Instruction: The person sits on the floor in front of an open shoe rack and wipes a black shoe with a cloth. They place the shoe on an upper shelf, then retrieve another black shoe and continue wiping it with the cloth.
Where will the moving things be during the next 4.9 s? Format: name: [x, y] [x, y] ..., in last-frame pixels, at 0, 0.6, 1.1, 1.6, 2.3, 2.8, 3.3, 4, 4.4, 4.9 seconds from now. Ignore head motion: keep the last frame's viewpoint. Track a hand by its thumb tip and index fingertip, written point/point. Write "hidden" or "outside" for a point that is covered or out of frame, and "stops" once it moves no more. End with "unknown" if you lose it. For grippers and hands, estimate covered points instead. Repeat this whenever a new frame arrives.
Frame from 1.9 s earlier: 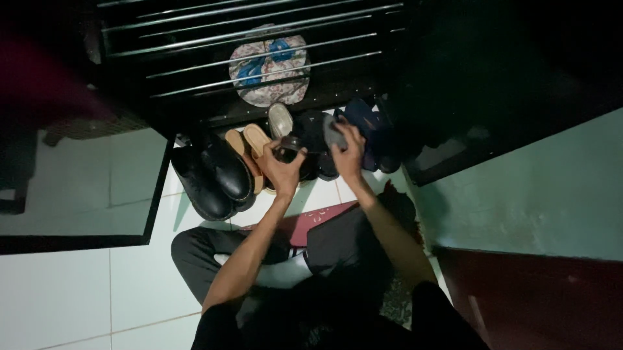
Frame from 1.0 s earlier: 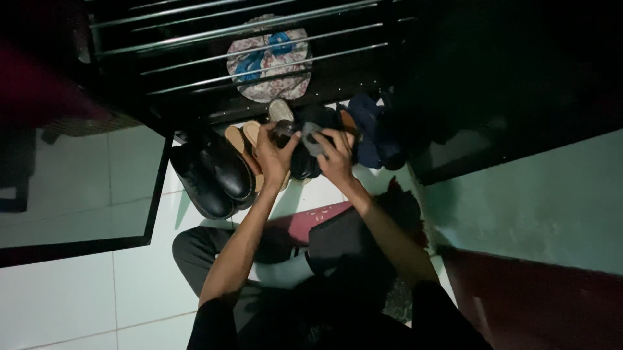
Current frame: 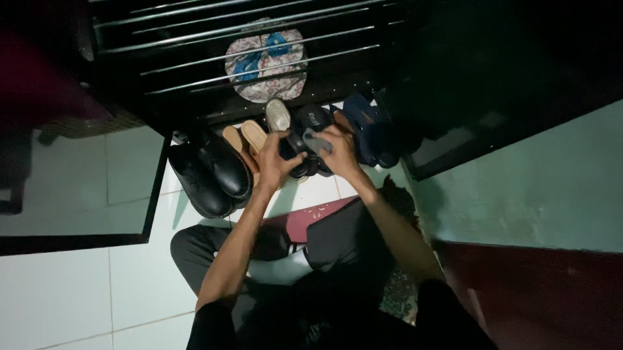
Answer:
black leather mule with beige insole: [300, 140] [302, 145] [303, 151] [306, 147] [293, 148] [286, 148] [291, 142] [292, 145] [287, 144] [286, 146]
small gray cloth: [315, 141] [293, 142] [301, 152] [321, 126] [308, 127] [289, 135] [323, 121] [328, 118] [294, 129] [292, 135]
left hand: [305, 154]/[289, 133] [303, 157]/[286, 121] [306, 170]/[298, 130] [292, 172]/[292, 150] [272, 165]/[274, 154] [267, 163]/[271, 147] [262, 159]/[269, 143] [260, 164]/[271, 151] [261, 163]/[267, 151] [268, 165]/[267, 152]
right hand: [320, 149]/[312, 135] [299, 149]/[292, 143] [309, 154]/[297, 140] [328, 136]/[319, 119] [314, 133]/[308, 128] [297, 138]/[283, 130] [332, 128]/[331, 118] [329, 122]/[328, 120] [307, 135]/[292, 126] [298, 139]/[291, 136]

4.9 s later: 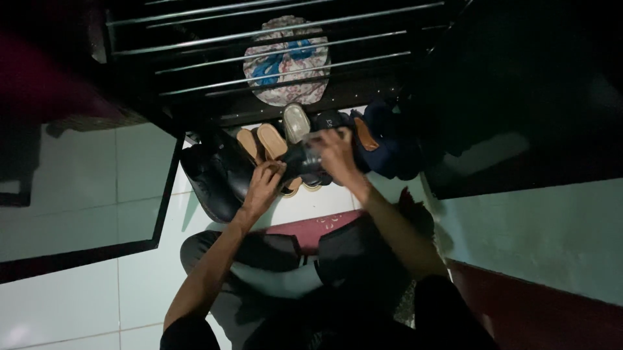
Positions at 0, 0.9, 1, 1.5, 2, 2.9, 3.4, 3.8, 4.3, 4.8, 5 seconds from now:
small gray cloth: [312, 145] [291, 155] [297, 150] [343, 132] [315, 150] [303, 178] [297, 160] [312, 168] [330, 135] [318, 142] [291, 168]
left hand: [286, 177]/[286, 164] [284, 180]/[288, 166] [284, 178]/[288, 165] [285, 180]/[288, 166] [287, 182]/[286, 165] [292, 183]/[283, 156] [298, 180]/[287, 152] [300, 176]/[285, 150] [304, 186]/[289, 159] [303, 178]/[285, 156] [292, 168]/[277, 155]
right hand: [318, 150]/[311, 146] [300, 160]/[287, 156] [304, 156]/[290, 150] [349, 137]/[345, 127] [323, 155]/[312, 152] [310, 186]/[301, 182] [301, 161]/[293, 147] [325, 175]/[310, 164] [337, 141]/[329, 131] [327, 152]/[317, 138] [305, 179]/[290, 173]

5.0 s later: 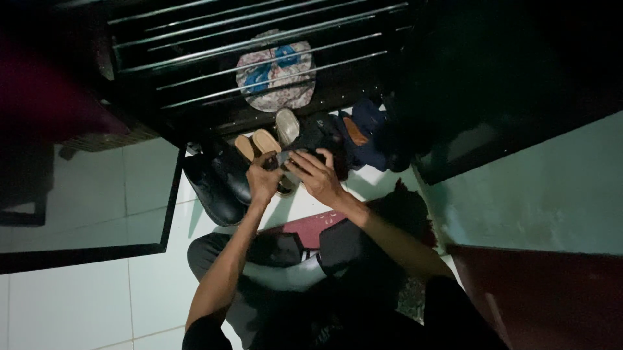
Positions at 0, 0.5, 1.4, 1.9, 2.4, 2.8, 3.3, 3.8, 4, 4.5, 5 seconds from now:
black leather mule with beige insole: [302, 147] [301, 150] [303, 149] [308, 167] [313, 169] [308, 170] [310, 171] [311, 171] [313, 169] [311, 166] [324, 167]
small gray cloth: [285, 159] [335, 133] [347, 143] [330, 160] [345, 160] [329, 159] [350, 146] [340, 153] [360, 126] [354, 129] [354, 129]
left hand: [288, 163]/[273, 153] [288, 162]/[276, 158] [289, 158]/[278, 156] [286, 190]/[280, 163] [285, 192]/[282, 169] [285, 194]/[282, 169] [284, 198]/[279, 171] [289, 198]/[283, 174] [294, 199]/[284, 176] [304, 189]/[287, 175] [313, 196]/[301, 180]
right hand: [299, 169]/[285, 164] [341, 135]/[336, 128] [348, 143]/[347, 142] [328, 165]/[320, 157] [346, 166]/[355, 164] [325, 163]/[320, 160] [354, 153]/[353, 144] [341, 152]/[344, 155] [361, 134]/[366, 123] [338, 162]/[342, 150] [322, 194]/[339, 169]

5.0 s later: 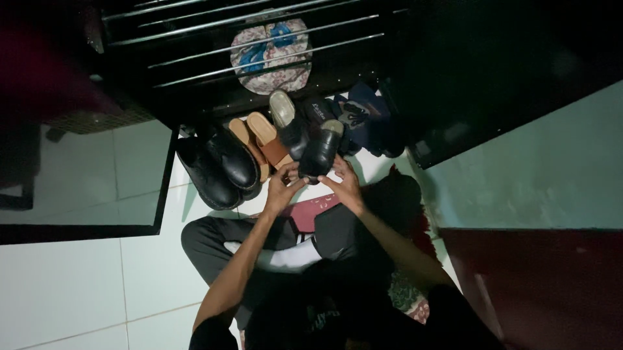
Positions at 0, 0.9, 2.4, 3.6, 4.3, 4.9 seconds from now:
black leather mule with beige insole: [320, 151] [304, 141] [160, 49] outside outside outside
left hand: [309, 180]/[297, 164] [302, 189]/[285, 161] [205, 140]/[142, 101] [159, 97]/[64, 47] [115, 39]/outside outside
right hand: [318, 178]/[335, 154] [308, 188]/[322, 148] [218, 133]/[212, 60] [180, 94]/outside [135, 30]/outside outside

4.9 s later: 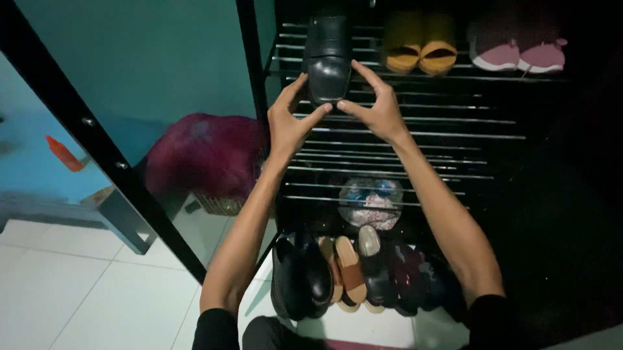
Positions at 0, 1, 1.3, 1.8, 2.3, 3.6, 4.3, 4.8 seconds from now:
black leather mule with beige insole: [328, 56] [305, 34] [305, 35] [304, 36] [302, 36] [296, 36] stops
left hand: [328, 105]/[307, 74] [306, 56]/[300, 42] [306, 55]/[299, 41] [311, 61]/[292, 41] [311, 59]/[290, 39] [307, 59]/[291, 46] [305, 62]/[287, 45] [310, 84]/[293, 59]
right hand: [340, 103]/[353, 61] [307, 58]/[311, 46] [307, 59]/[312, 52] [302, 57]/[315, 56] [301, 56]/[312, 53] [304, 54]/[307, 43] [308, 59]/[304, 44] [317, 62]/[318, 41]

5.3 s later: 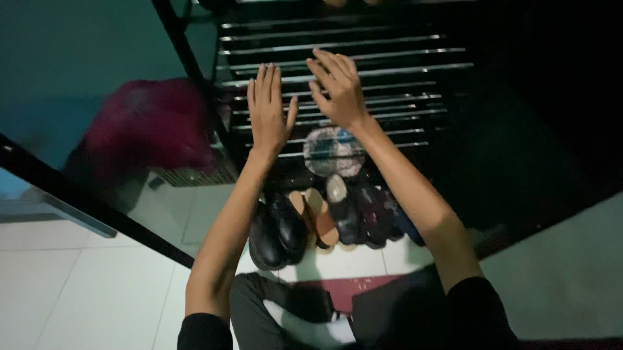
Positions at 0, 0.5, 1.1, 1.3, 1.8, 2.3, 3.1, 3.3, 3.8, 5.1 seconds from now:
black leather mule with beige insole: [342, 208] [342, 208] [342, 208] [342, 208] [342, 208] [336, 200] [326, 200] [325, 200] [337, 213] [339, 207]
small gray cloth: [391, 203] [391, 203] [391, 203] [391, 203] [393, 204] [382, 203] [339, 201] [322, 206] [361, 217] [322, 231]
left hand: [295, 94]/[280, 69] [339, 146]/[332, 124] [362, 189]/[357, 172] [363, 198]/[358, 183] [353, 208]/[343, 192] [356, 223]/[328, 206] [332, 224]/[310, 205] [330, 225]/[309, 208] [333, 238]/[320, 216] [317, 244]/[311, 220]
right hand: [311, 78]/[305, 61] [366, 136]/[363, 121] [395, 189]/[394, 180] [396, 202]/[396, 190] [392, 213]/[398, 195] [379, 211]/[385, 200] [342, 207]/[340, 198] [323, 210]/[326, 200] [366, 228]/[364, 212] [328, 243]/[320, 232]

